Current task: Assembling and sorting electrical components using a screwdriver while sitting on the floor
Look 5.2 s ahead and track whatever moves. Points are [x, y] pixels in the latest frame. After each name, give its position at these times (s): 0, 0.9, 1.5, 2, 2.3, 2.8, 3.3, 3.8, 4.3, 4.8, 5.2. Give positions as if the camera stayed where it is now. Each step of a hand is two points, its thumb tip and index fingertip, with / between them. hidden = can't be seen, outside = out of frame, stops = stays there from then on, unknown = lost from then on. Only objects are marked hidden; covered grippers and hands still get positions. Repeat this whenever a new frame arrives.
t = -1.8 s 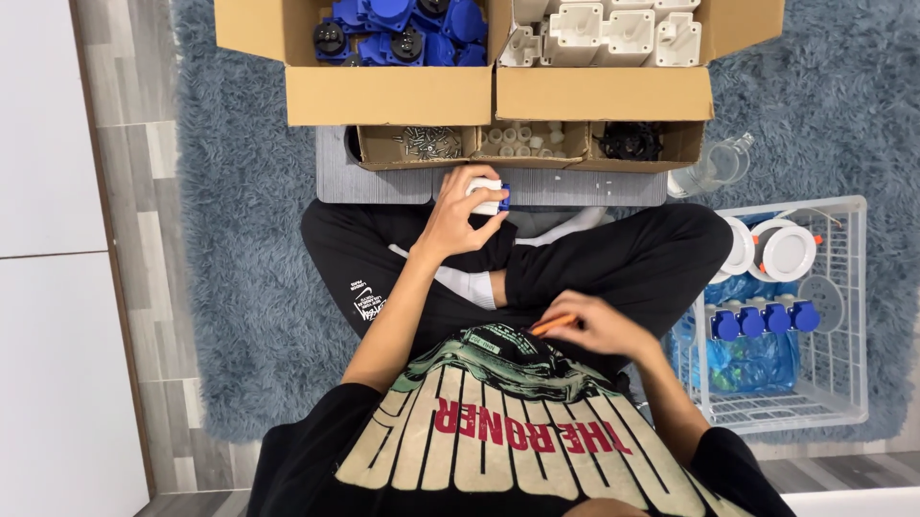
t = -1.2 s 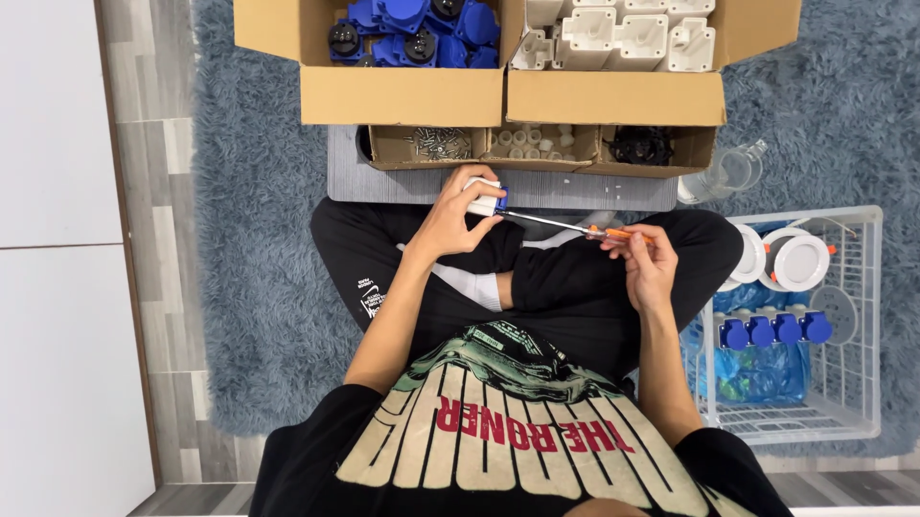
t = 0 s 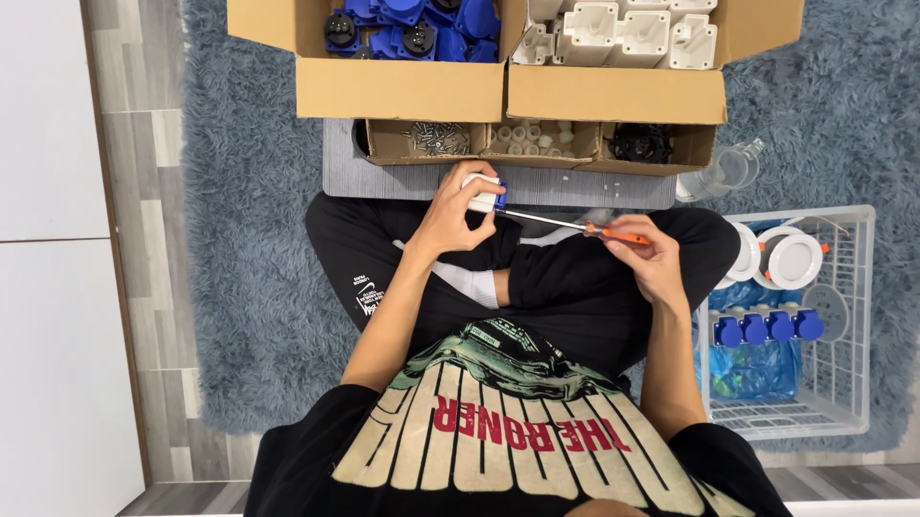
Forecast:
orange-handled screwdriver: [579, 227] [581, 225] [584, 224] [584, 227] [586, 221] [588, 222] [596, 216] [596, 223] [592, 207] [587, 213] [583, 216]
left hand: [496, 217]/[502, 193] [497, 218]/[504, 193] [499, 213]/[503, 190] [499, 219]/[503, 196] [499, 214]/[501, 191] [504, 212]/[505, 189] [507, 200]/[512, 198] [443, 157]/[437, 159] [496, 208]/[499, 168] [491, 214]/[507, 193] [509, 218]/[502, 205]
right hand: [607, 242]/[612, 228] [622, 218]/[615, 225] [615, 237]/[621, 224] [622, 226]/[618, 224] [618, 231]/[622, 220] [631, 218]/[626, 215] [644, 217]/[637, 211] [637, 232]/[633, 221] [642, 223]/[638, 206] [645, 217]/[635, 211] [638, 219]/[629, 213]

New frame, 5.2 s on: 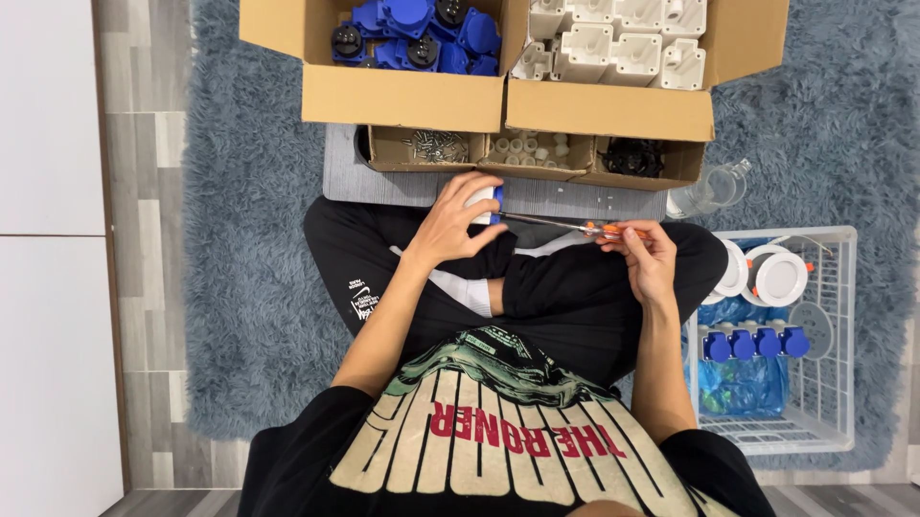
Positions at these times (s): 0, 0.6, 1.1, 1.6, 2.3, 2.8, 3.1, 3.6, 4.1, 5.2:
left hand: [505, 225]/[498, 212] [501, 210]/[498, 201] [500, 206]/[497, 196] [499, 205]/[497, 196] [497, 203]/[496, 194] [497, 202]/[497, 192] [497, 203]/[498, 192] [493, 207]/[500, 192] [491, 217]/[501, 193] [492, 217]/[501, 190]
right hand: [630, 230]/[621, 223] [608, 231]/[606, 225] [607, 230]/[606, 224] [612, 227]/[611, 221] [604, 234]/[609, 217] [603, 233]/[602, 220] [609, 232]/[611, 221] [609, 229]/[612, 218] [613, 226]/[615, 215] [611, 234]/[610, 226]

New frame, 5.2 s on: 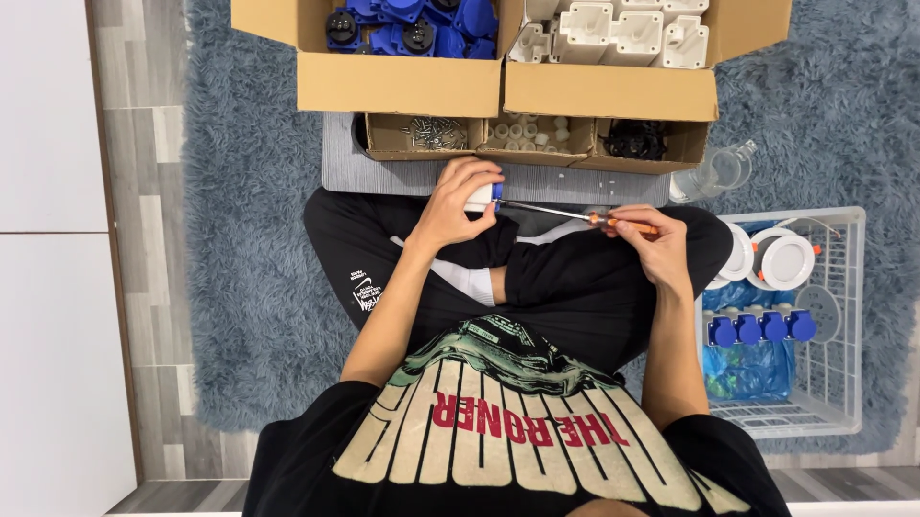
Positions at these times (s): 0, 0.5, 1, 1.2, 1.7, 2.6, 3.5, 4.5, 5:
left hand: [494, 205]/[503, 178] [497, 205]/[504, 180] [502, 195]/[509, 191] [487, 181]/[490, 176] [483, 187]/[478, 177] [496, 206]/[498, 190] stops
right hand: [615, 221]/[614, 213] [624, 214]/[617, 210] [637, 216]/[627, 211] [642, 216]/[632, 210] [643, 221]/[637, 205] [644, 209]/[633, 203] [634, 211]/[624, 205] [630, 208]/[617, 204] [613, 219]/[616, 203]

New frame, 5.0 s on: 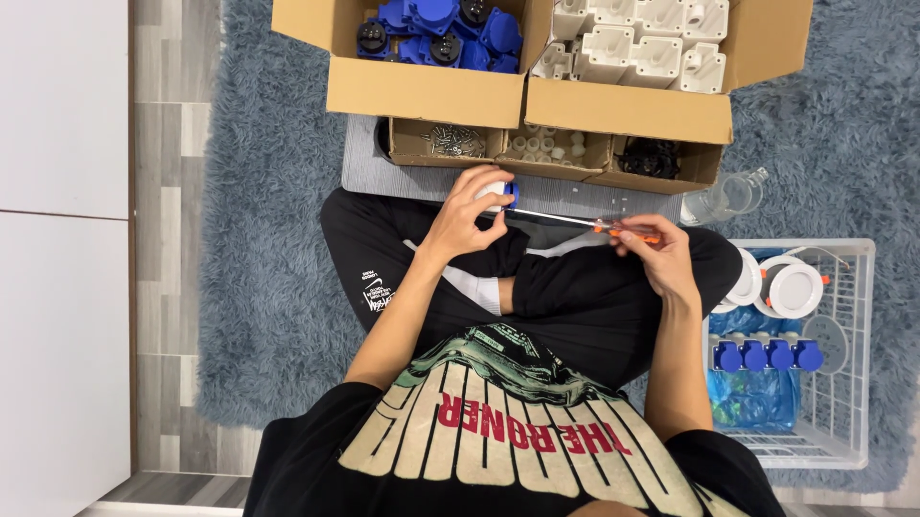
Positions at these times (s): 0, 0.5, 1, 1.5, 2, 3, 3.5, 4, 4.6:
left hand: [506, 211]/[513, 201] [501, 213]/[510, 202] [506, 212]/[512, 201] [511, 205]/[520, 198] [445, 145]/[449, 139] [495, 217]/[507, 187] [510, 215]/[507, 203] stops
right hand: [622, 233]/[625, 218] [622, 225]/[621, 215] [633, 220]/[626, 220] [644, 225]/[635, 222] [651, 226]/[639, 224] [662, 229]/[649, 219] [651, 230]/[639, 225] [643, 232]/[634, 223] [614, 234]/[624, 205]

